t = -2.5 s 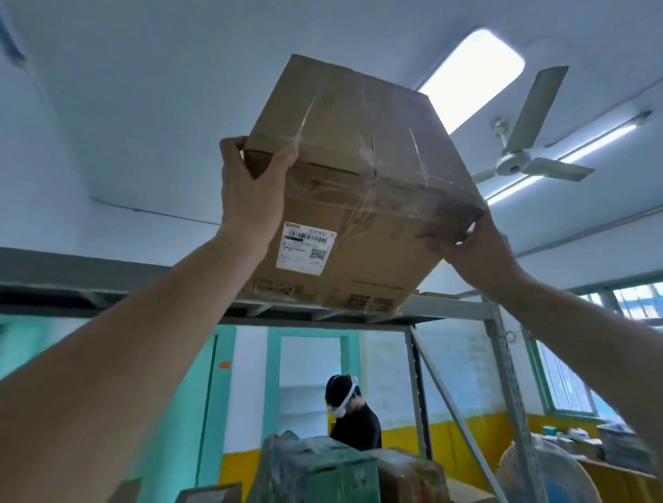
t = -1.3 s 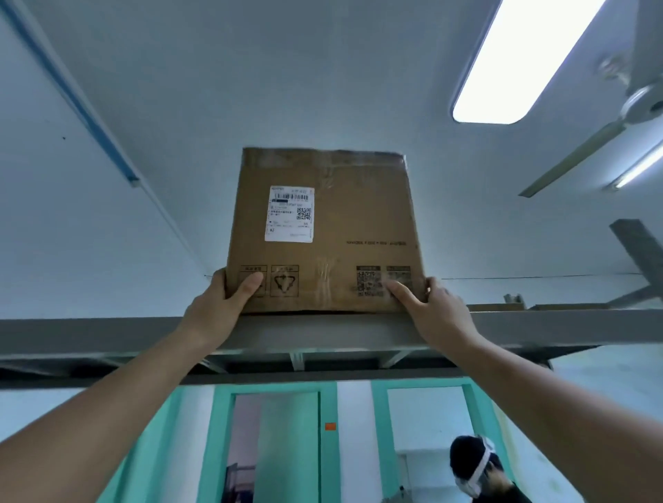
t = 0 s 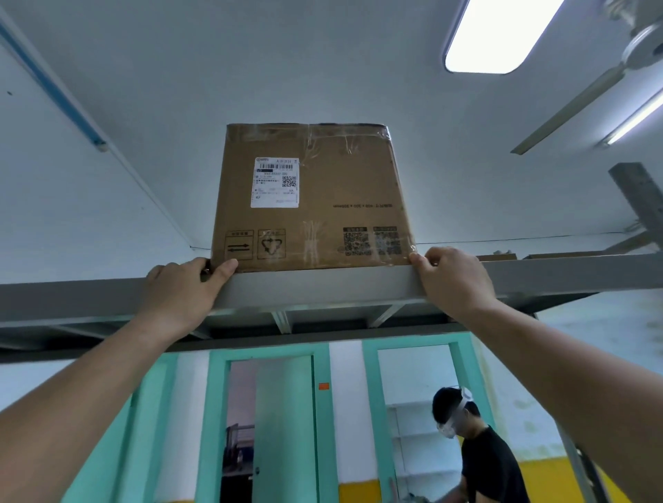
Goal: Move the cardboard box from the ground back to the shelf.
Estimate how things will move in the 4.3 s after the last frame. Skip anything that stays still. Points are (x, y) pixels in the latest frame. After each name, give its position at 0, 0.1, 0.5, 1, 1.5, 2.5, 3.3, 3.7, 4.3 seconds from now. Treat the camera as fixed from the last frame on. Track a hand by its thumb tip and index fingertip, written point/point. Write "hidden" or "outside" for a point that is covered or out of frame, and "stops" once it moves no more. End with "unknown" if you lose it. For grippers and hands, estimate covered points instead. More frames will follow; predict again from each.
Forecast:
brown cardboard box with shipping label and QR codes: (311, 197) (312, 199) (406, 206) stops
left hand: (233, 258)/(217, 278) (235, 255)/(214, 278) (233, 265)/(246, 258) outside unknown
right hand: (411, 250)/(417, 275) (413, 251)/(419, 277) (428, 303)/(432, 265) unknown

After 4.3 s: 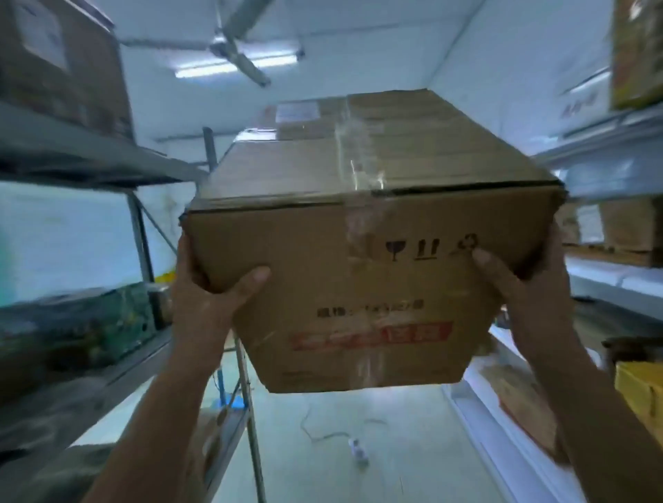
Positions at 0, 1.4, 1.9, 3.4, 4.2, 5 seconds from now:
large cardboard box with red printed stripe: (368, 244) outside outside outside outside outside
right hand: (466, 256)/(516, 213) (268, 95)/(259, 53) outside outside outside outside

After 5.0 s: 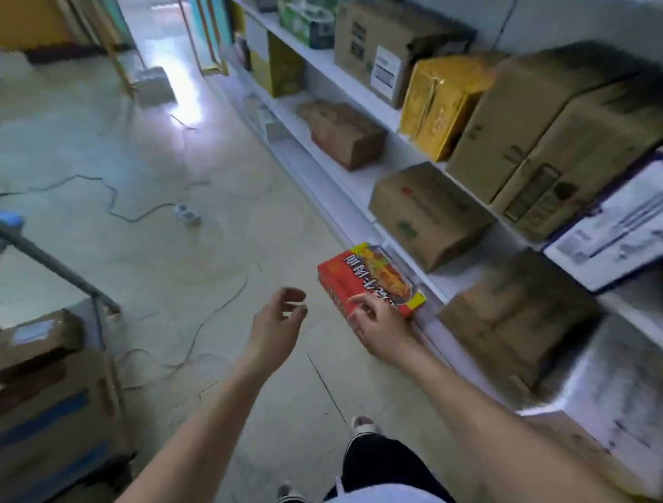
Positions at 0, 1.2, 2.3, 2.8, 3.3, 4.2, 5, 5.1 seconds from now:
left hand: (301, 309)/(305, 300) (351, 323)/(361, 322) unknown
right hand: (356, 311)/(345, 306) (406, 291)/(418, 287) outside unknown

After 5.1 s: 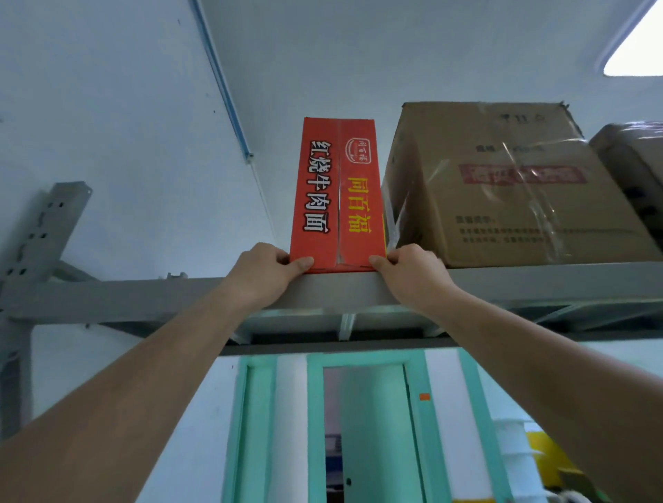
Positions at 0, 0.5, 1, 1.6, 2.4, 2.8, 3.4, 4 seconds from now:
left hand: (314, 254)/(301, 269) (391, 240)/(381, 222) (487, 243)/(441, 206) (481, 250)/(427, 221) unknown
right hand: (368, 254)/(379, 274) (455, 243)/(440, 248) (627, 239)/(649, 232) (645, 252)/(650, 239) unknown

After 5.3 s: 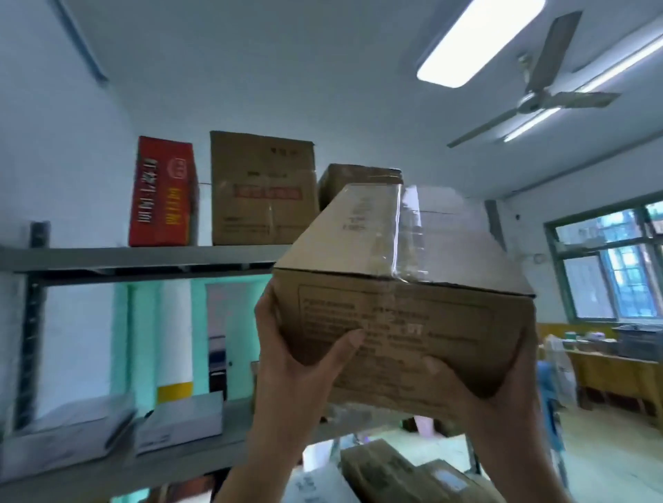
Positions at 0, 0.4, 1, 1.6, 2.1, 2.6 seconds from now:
small oblong cardboard box with brown lettering: (404, 296) outside outside outside outside outside
left hand: (369, 338)/(290, 277) outside outside outside outside outside
right hand: (426, 382)/(506, 291) (21, 333)/(152, 237) outside/(38, 234) (23, 232)/(59, 213) (41, 233)/(74, 231) (20, 243)/(64, 240)

